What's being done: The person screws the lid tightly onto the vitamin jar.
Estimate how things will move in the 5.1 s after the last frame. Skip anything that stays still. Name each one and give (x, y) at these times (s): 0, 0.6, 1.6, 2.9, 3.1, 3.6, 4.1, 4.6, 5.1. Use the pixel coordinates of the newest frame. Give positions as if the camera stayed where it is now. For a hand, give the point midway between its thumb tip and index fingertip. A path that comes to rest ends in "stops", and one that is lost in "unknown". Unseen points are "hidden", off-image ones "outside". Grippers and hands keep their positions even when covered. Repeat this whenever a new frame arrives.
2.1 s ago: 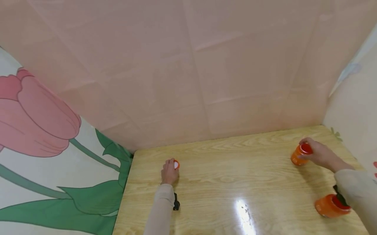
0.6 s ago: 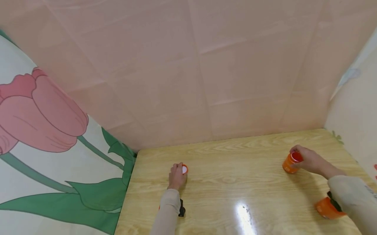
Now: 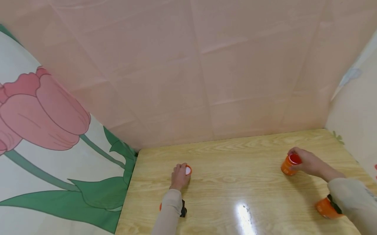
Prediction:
small orange vitamin jar: (290, 164) (288, 167) (283, 169) (279, 174) (278, 175) (276, 179) (275, 181) (275, 183) (272, 186)
orange lid with white liner: (187, 170) (189, 171) (192, 173) (195, 177) (195, 177) (197, 180) (200, 182) (202, 184) (203, 185)
left hand: (195, 169) (197, 171) (200, 173) (203, 178) (204, 178) (205, 181) (208, 183) (210, 185) (212, 186)
right hand: (297, 162) (293, 165) (287, 168) (282, 175) (281, 176) (280, 178) (279, 181) (278, 182) (275, 184)

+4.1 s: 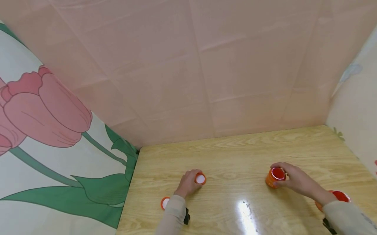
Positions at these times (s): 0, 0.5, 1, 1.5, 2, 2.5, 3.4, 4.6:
small orange vitamin jar: (275, 178) (275, 179) (271, 183) (267, 185) (266, 187) (265, 189) (265, 195) (259, 203)
orange lid with white liner: (200, 179) (202, 181) (204, 182) (206, 183) (208, 184) (210, 187) (215, 194) (220, 198)
left hand: (209, 180) (211, 182) (212, 182) (215, 184) (216, 184) (218, 187) (224, 194) (229, 198)
right hand: (279, 177) (278, 178) (275, 180) (270, 183) (269, 185) (269, 188) (269, 193) (262, 200)

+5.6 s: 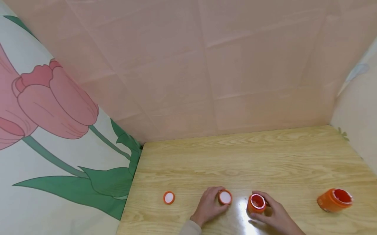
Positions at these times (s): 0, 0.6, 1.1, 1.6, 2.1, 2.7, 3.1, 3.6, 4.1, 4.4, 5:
orange lid with white liner: (225, 197) (228, 198) (230, 199) (232, 200) (234, 200) (236, 199) (240, 200) (241, 201) stops
left hand: (234, 198) (237, 199) (239, 200) (242, 201) (243, 202) (247, 200) (250, 202) (253, 203) (255, 201) stops

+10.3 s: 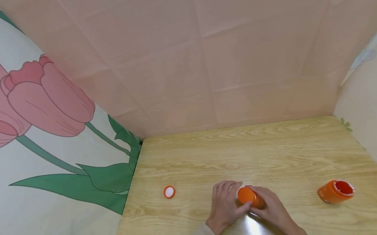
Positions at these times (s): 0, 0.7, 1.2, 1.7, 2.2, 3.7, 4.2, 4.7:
left hand: (254, 194) (258, 198) (256, 196) (256, 194) (257, 197) (259, 196) (259, 197) (261, 201)

